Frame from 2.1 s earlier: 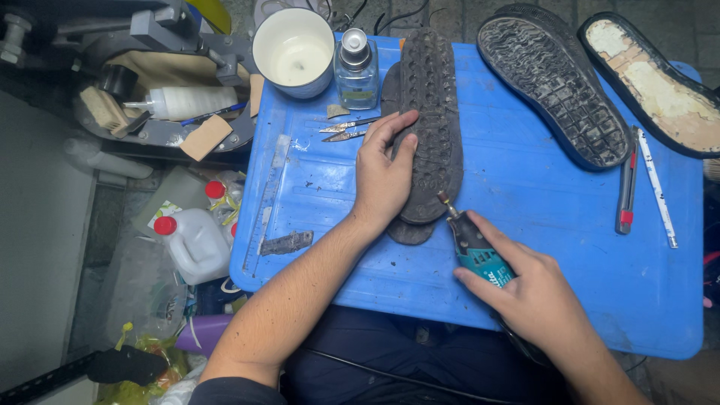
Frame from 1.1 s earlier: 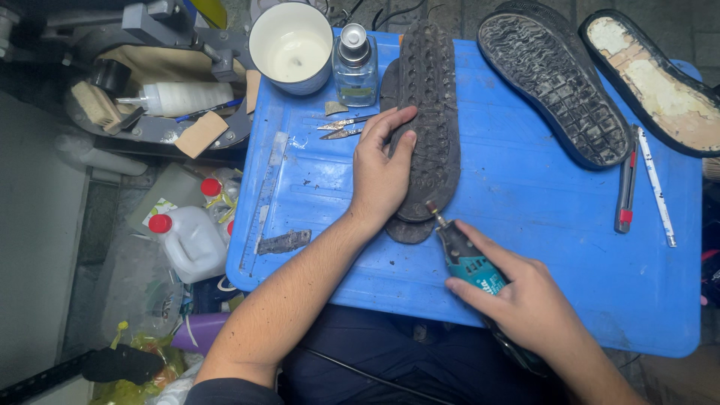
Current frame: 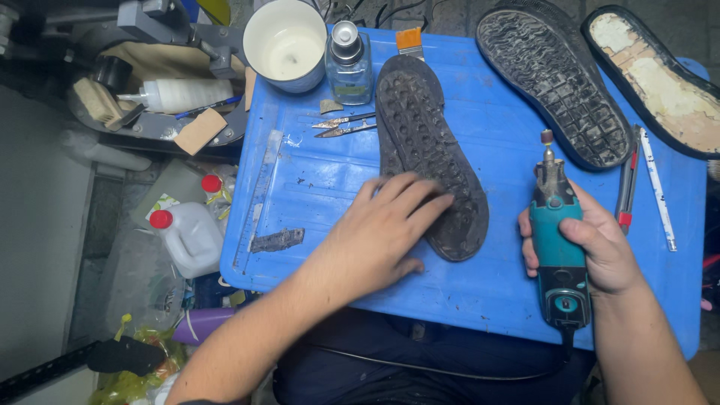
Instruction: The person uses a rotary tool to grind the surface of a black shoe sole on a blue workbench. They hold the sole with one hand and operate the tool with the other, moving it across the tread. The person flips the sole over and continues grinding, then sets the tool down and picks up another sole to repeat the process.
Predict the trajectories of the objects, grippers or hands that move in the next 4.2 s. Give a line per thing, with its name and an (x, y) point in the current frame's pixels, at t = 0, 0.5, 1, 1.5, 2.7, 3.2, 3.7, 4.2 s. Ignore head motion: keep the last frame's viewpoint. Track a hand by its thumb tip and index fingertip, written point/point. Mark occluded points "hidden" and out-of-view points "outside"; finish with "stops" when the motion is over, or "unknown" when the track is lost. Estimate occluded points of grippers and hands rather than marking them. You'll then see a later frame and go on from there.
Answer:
teal rotary tool: (558, 242) (564, 238) (542, 237) (531, 255) (540, 248) (539, 254) (533, 260) (532, 248)
black rubber sole with round dimples: (433, 163) (420, 178) (380, 163) (377, 164) (379, 163) (379, 162) (378, 163) (377, 171)
left hand: (415, 269)/(445, 198) (437, 251)/(473, 159) (409, 231)/(435, 137) (403, 235)/(434, 142) (401, 234)/(437, 146) (402, 233)/(436, 144) (401, 234)/(434, 143) (437, 216)/(421, 115)
right hand: (572, 221)/(540, 178) (574, 215)/(546, 167) (506, 251)/(491, 189) (494, 275)/(470, 212) (503, 270)/(479, 208) (508, 277)/(486, 217) (503, 281)/(485, 221) (499, 256)/(506, 199)

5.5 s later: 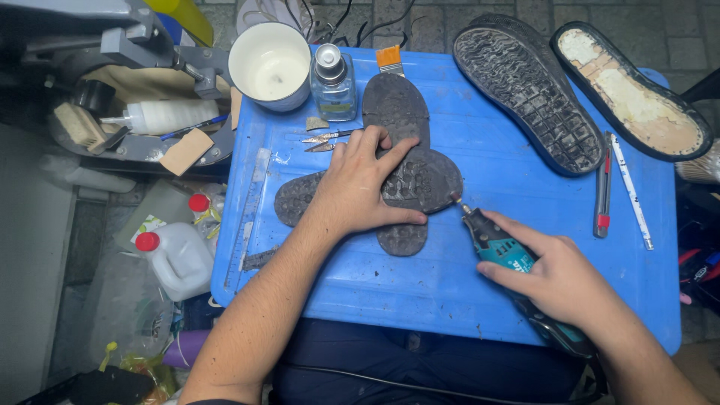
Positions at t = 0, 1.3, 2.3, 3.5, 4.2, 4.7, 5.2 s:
teal rotary tool: (512, 267) (496, 261) (499, 248) (490, 248) (503, 247) (504, 251) (502, 274)
black rubber sole with round dimples: (369, 189) (373, 195) (374, 196) (372, 196) (355, 186) stops
left hand: (422, 228)/(414, 139) (434, 218)/(393, 130) (433, 234)/(394, 132) (427, 236)/(397, 132) (377, 246)/(405, 160) stops
right hand: (479, 267)/(484, 212) (464, 261)/(473, 204) (464, 252)/(474, 194) (463, 255)/(467, 193) (462, 269)/(440, 205) (472, 275)/(454, 210) (471, 291)/(461, 228)

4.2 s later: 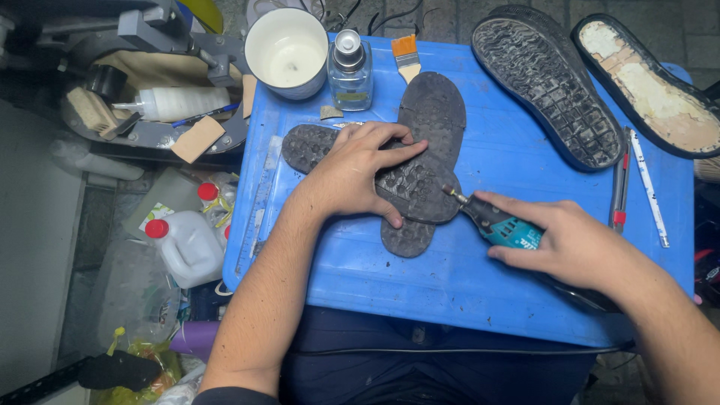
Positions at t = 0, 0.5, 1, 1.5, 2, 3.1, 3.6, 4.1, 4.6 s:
teal rotary tool: (523, 239) (522, 244) (519, 266) (522, 270) (544, 225) (544, 232) (519, 237) (509, 240) (508, 240)
black rubber sole with round dimples: (374, 172) (373, 173) (372, 175) (378, 176) (405, 174) (441, 165) (435, 167) (441, 167) (443, 164)
left hand: (393, 234)/(426, 148) (391, 235)/(426, 149) (397, 235)/(427, 147) (411, 239)/(432, 144) (396, 164)/(379, 126) (426, 236)/(381, 162) (412, 233)/(386, 159) (420, 232)/(390, 158) (421, 232)/(391, 157)
right hand: (480, 259)/(459, 194) (489, 267)/(472, 200) (486, 282)/(478, 219) (489, 287)/(481, 222) (535, 214)/(521, 161) (553, 211)/(523, 169) (510, 227)/(512, 184) (482, 244)/(491, 195) (479, 242)/(487, 193)

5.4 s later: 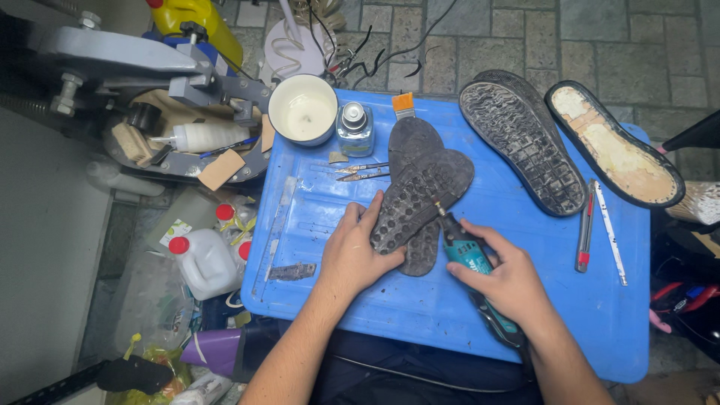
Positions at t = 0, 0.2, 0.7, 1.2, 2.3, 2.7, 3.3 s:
teal rotary tool: (474, 267) (461, 274) (484, 250) (483, 261) (493, 249) (495, 257) (320, 244)
black rubber sole with round dimples: (421, 200) (423, 199) (404, 211) (413, 210) (412, 206) (412, 206) (414, 213)
left hand: (402, 256)/(378, 191) (403, 257)/(379, 190) (451, 301)/(437, 275) (381, 222)/(380, 213) (437, 268)/(421, 251) (469, 324)/(454, 272) (307, 293)/(291, 243)
right hand: (448, 270)/(456, 225) (441, 285)/(443, 238) (490, 242)/(476, 205) (486, 253)/(479, 213) (508, 236)/(497, 203) (518, 248)/(502, 207) (386, 290)/(373, 231)

